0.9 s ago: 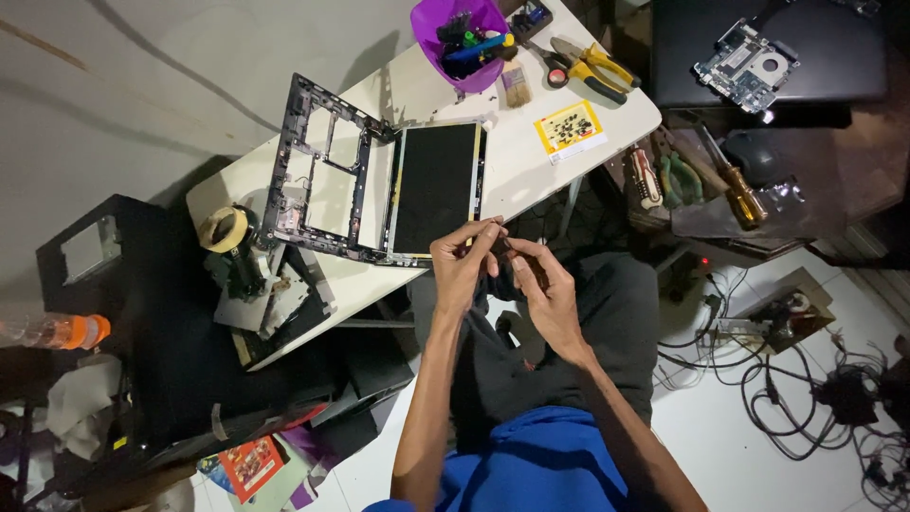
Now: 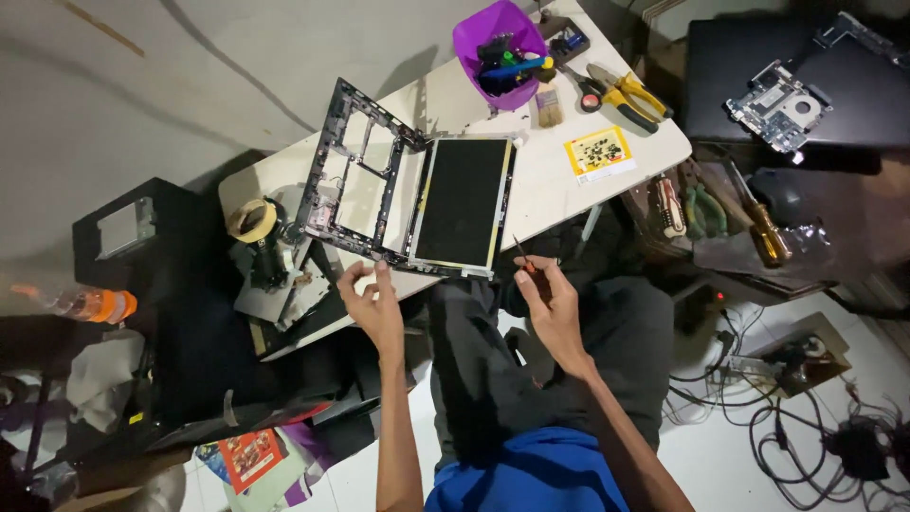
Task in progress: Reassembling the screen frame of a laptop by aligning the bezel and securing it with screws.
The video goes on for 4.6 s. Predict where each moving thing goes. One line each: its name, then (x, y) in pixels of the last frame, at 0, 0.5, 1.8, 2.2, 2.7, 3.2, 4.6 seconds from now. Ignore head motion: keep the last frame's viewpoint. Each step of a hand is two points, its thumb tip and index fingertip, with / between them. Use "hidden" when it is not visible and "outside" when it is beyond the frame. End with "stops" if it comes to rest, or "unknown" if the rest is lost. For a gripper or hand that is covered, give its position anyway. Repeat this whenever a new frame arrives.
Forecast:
open laptop chassis with screen: (418, 192) (416, 191) (403, 210) (402, 210) (408, 212) (408, 212) (420, 213)
small orange-handled screwdriver: (526, 260) (516, 262) (502, 221) (512, 239) (527, 266) (530, 268) (521, 260)
left hand: (380, 260)/(362, 265) (381, 256)/(392, 271) (439, 273)/(423, 282) (437, 282)/(429, 280) (470, 264)/(471, 260) (432, 223)/(461, 187) (456, 228)/(521, 187)
right hand: (522, 274)/(518, 262) (499, 276)/(510, 262) (503, 231)/(513, 220) (506, 248)/(517, 239) (512, 272)/(515, 266) (511, 272)/(508, 263) (498, 266)/(499, 248)

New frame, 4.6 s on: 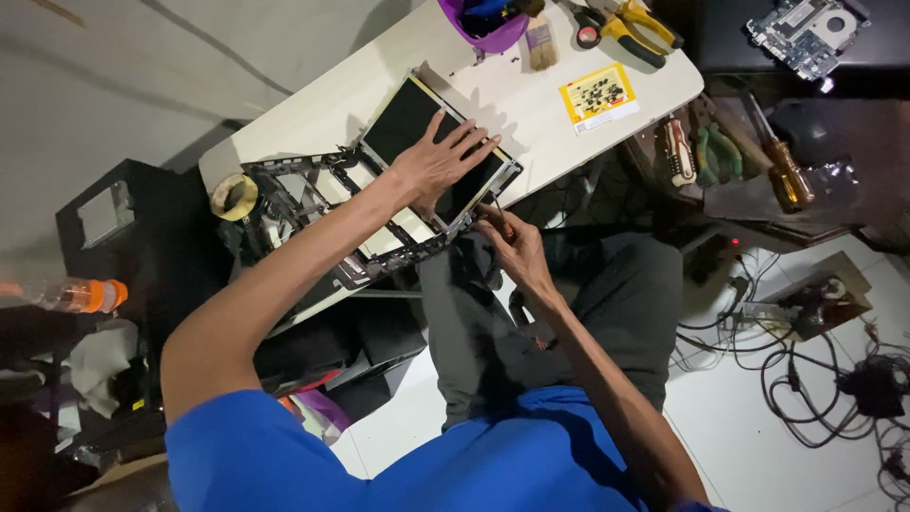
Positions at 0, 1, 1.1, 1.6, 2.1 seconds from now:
left hand: (434, 192)/(498, 141) (460, 164)/(501, 134) (449, 181)/(500, 137) (443, 203)/(449, 184) (438, 224)/(423, 232)
right hand: (478, 230)/(479, 210) (470, 229)/(474, 211) (472, 224)/(475, 210) (479, 210)/(476, 218) (474, 204)/(476, 223)

